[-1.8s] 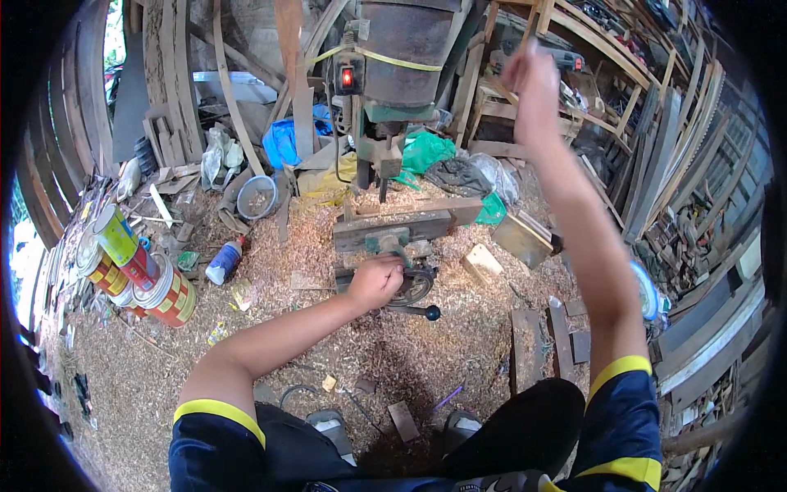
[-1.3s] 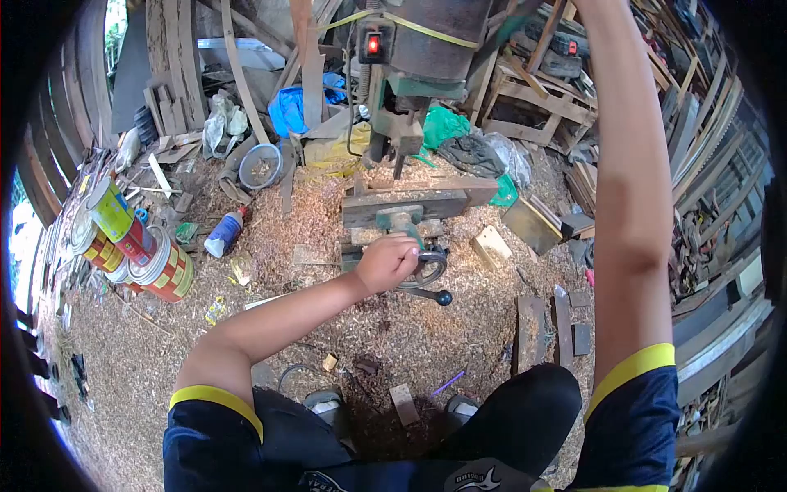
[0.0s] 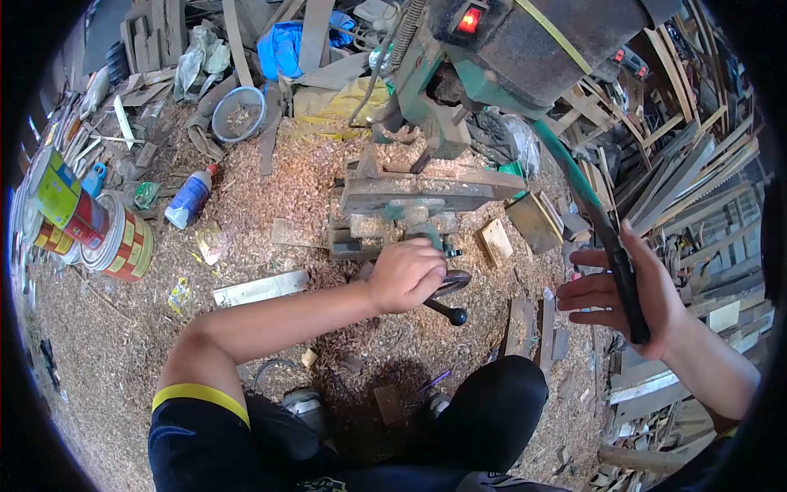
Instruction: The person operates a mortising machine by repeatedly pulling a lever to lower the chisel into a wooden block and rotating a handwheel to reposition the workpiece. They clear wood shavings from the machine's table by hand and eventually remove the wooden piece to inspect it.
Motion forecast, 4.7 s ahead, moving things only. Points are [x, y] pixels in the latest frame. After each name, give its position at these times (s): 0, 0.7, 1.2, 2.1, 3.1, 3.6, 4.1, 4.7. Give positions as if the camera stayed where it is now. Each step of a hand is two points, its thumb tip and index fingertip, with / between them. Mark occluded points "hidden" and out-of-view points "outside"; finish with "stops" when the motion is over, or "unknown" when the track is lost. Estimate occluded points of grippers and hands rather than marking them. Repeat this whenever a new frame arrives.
green lever with black grip: [593, 209] [515, 218] [486, 210] [492, 206] hidden hidden hidden hidden
metal crank with black ball knob: [456, 316] [456, 316] [456, 316] [456, 316] [456, 316] [440, 317] [441, 314] [448, 319]
right hand: [623, 219]/[578, 266] [529, 264]/[490, 277] [481, 262]/[474, 244] [479, 269]/[492, 249] [512, 247]/[489, 272] [455, 318]/[458, 337] [454, 313]/[457, 323] [483, 285]/[482, 298]

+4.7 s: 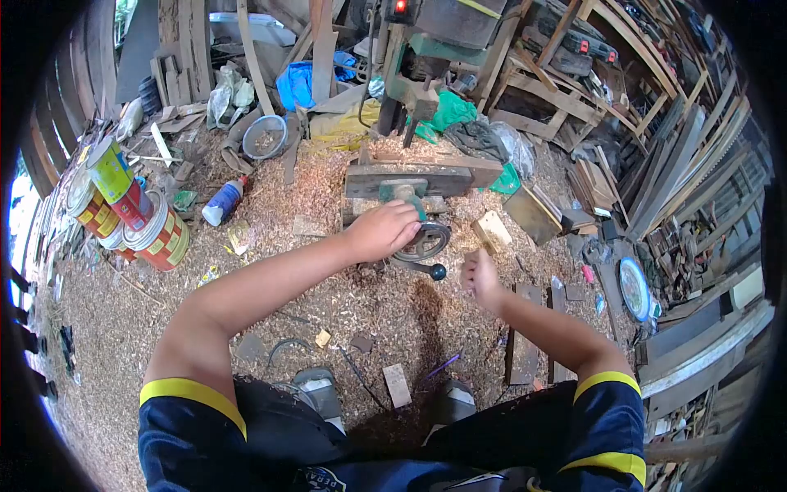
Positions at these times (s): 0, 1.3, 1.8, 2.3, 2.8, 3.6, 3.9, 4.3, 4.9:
green lever with black grip: hidden [554, 30] [530, 132] [499, 139] [458, 180] [468, 169] [526, 127] [530, 14] [512, 21]
left hand: [416, 227]/[412, 224] [438, 220]/[425, 223] [433, 221]/[425, 223] [426, 225]/[423, 225] [421, 226]/[422, 225] [421, 226]/[419, 224] [422, 227]/[420, 224] [422, 227]/[422, 222] [410, 235]/[403, 226]
right hand: [473, 252]/[473, 264] outside/[623, 4] [581, 141]/[548, 181] [507, 193]/[517, 205] [463, 216]/[461, 212] [469, 220]/[481, 207] [562, 153]/[554, 125] outside [456, 285]/[464, 276]

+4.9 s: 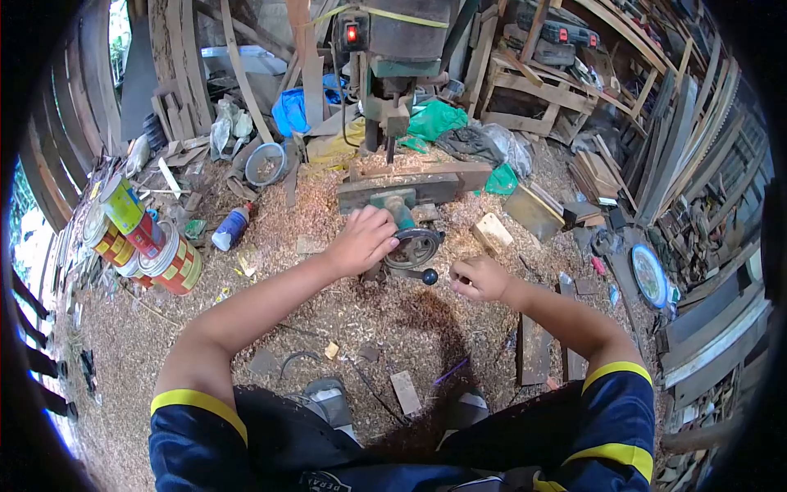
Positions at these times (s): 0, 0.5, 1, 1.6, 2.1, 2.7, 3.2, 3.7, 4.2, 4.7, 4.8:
green lever with black grip: [460, 27] [460, 27] [460, 27] [460, 27] [460, 27] [460, 27] [460, 27] outside [484, 17] [478, 119] [479, 121]
metal crank with black ball knob: [428, 277] [424, 277] [413, 277] [412, 278] [409, 279] stops
left hand: [395, 242]/[390, 235] [391, 245]/[384, 240] [386, 247]/[380, 243] [385, 247]/[380, 242] [385, 248]/[380, 242] [385, 247]/[379, 242] [417, 224]/[409, 220] [432, 232]/[421, 225] [425, 228]/[415, 229] stops
right hand: [449, 287]/[457, 278] [438, 285]/[441, 279] [424, 288]/[428, 284] [423, 285]/[424, 281] [422, 285]/[421, 281] [416, 290]/[423, 288] [457, 205]/[457, 211] outside outside [628, 181]/[552, 219] [599, 133]/[547, 201]

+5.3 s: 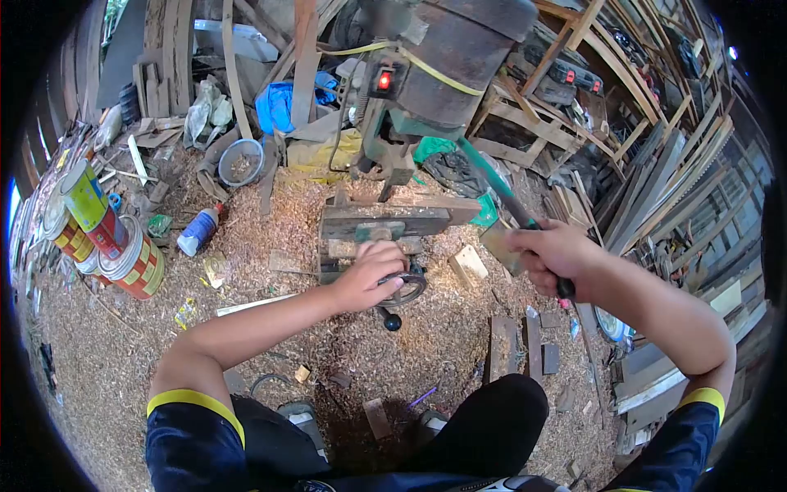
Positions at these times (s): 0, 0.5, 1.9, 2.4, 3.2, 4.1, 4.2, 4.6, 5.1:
green lever with black grip: [507, 199] [491, 227] [434, 207] [468, 125] [468, 37] stops
dark metal handwheel: [400, 289] [395, 277] [412, 298] [421, 303] [406, 301] stops
left hand: [402, 284]/[400, 274] [400, 283]/[402, 276] [398, 284]/[399, 274] [401, 291]/[401, 272] [387, 307]/[379, 278] [352, 325]/[351, 286] [344, 323]/[346, 286] [337, 319]/[339, 286] [331, 317]/[334, 289]
right hand: [509, 243]/[514, 246] [505, 241]/[483, 262] [442, 279]/[467, 250] [620, 180]/[593, 168] [428, 271]/[426, 219] [407, 335]/[395, 262] [412, 335]/[404, 258] [414, 336]/[402, 261] [407, 329]/[396, 254]

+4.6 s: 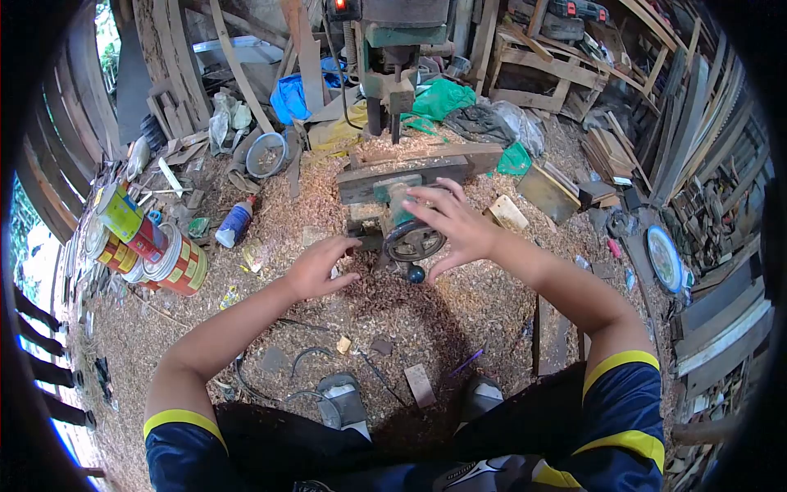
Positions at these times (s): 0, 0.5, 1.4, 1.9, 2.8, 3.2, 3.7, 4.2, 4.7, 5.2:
green lever with black grip: outside outside outside outside outside outside outside [523, 99] [522, 113] [529, 167]
left hand: [357, 277]/[357, 244] [352, 276]/[354, 248] [352, 267]/[353, 244] [347, 262]/[353, 240] [417, 220]/[417, 210] [432, 220]/[433, 217] [433, 223]/[432, 220] [432, 224]/[430, 221] [409, 226]/[424, 220] [407, 224]/[419, 219]
right hand: [434, 286]/[403, 203] [427, 279]/[397, 198] [424, 284]/[395, 204] [427, 284]/[394, 202] [447, 146]/[458, 113] outside unknown

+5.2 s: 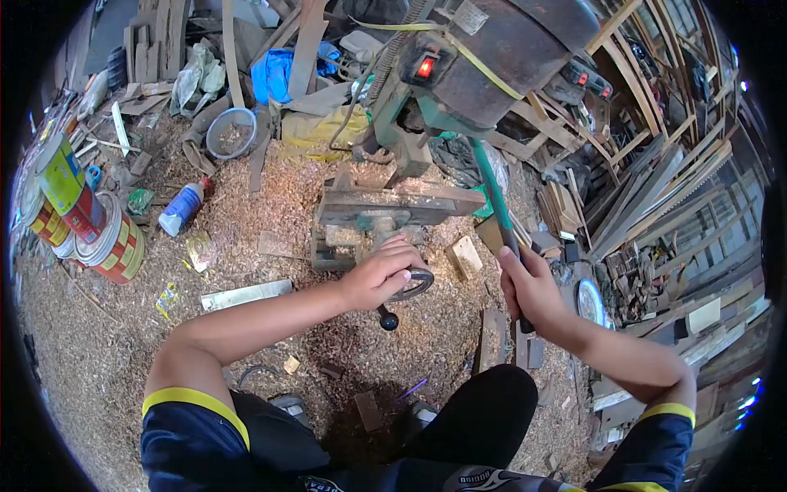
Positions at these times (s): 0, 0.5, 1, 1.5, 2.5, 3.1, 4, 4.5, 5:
green lever with black grip: [502, 219] [454, 232] [440, 216] [464, 199] hidden hidden hidden hidden hidden
dark metal handwheel: [406, 284] [404, 273] [409, 275] [416, 297] [424, 311] stops
left hand: [410, 276]/[420, 272] [405, 283]/[419, 268] [405, 281]/[420, 269] [403, 286]/[420, 271] [383, 333]/[394, 266] [368, 318]/[362, 290] [341, 305]/[336, 291] [333, 296]/[331, 283] [332, 292]/[330, 280]
right hand: [501, 253]/[504, 272] [454, 258]/[445, 250] [424, 256]/[438, 237] [472, 279]/[502, 231] [542, 162]/[555, 125] [400, 339]/[421, 254] [398, 334]/[408, 247] stops

